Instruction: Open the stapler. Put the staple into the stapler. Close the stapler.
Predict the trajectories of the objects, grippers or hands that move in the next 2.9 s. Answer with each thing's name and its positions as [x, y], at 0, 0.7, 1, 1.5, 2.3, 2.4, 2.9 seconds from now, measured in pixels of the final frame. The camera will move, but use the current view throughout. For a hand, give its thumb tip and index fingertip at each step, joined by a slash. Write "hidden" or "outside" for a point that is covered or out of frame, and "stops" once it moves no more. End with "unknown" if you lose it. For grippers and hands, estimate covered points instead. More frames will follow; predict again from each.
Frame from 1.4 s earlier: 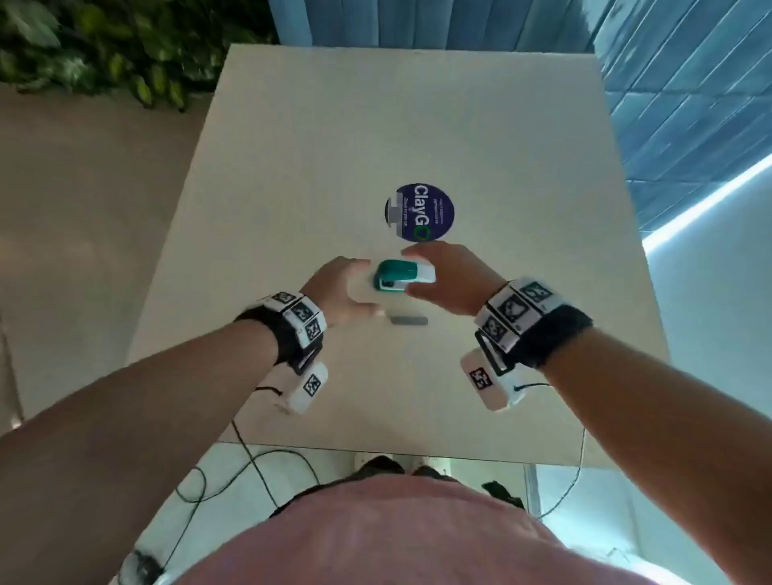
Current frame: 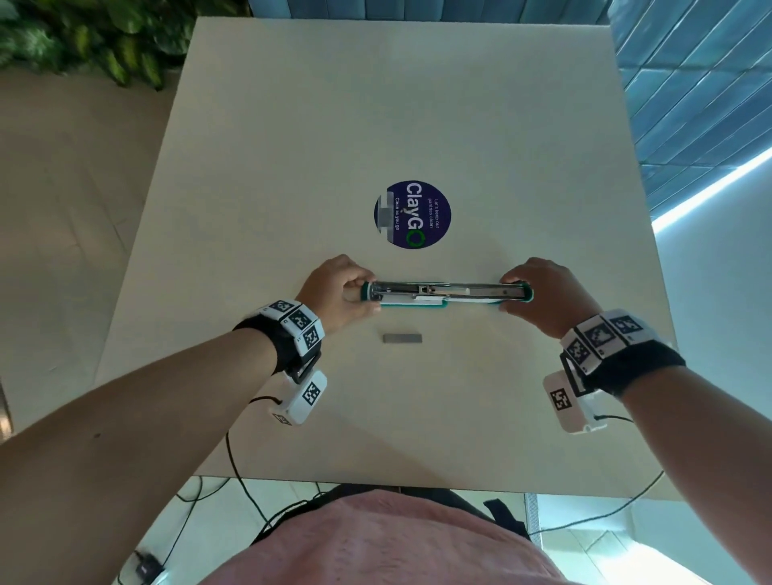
silver strip of staples: [402, 338] [402, 338] [404, 327] [401, 289] stops
left hand: [380, 310]/[376, 282] [406, 352]/[411, 329] [404, 335]/[406, 330] [402, 295]/[403, 290] [395, 307]/[393, 285] [385, 314]/[378, 281] [373, 307]/[370, 282]

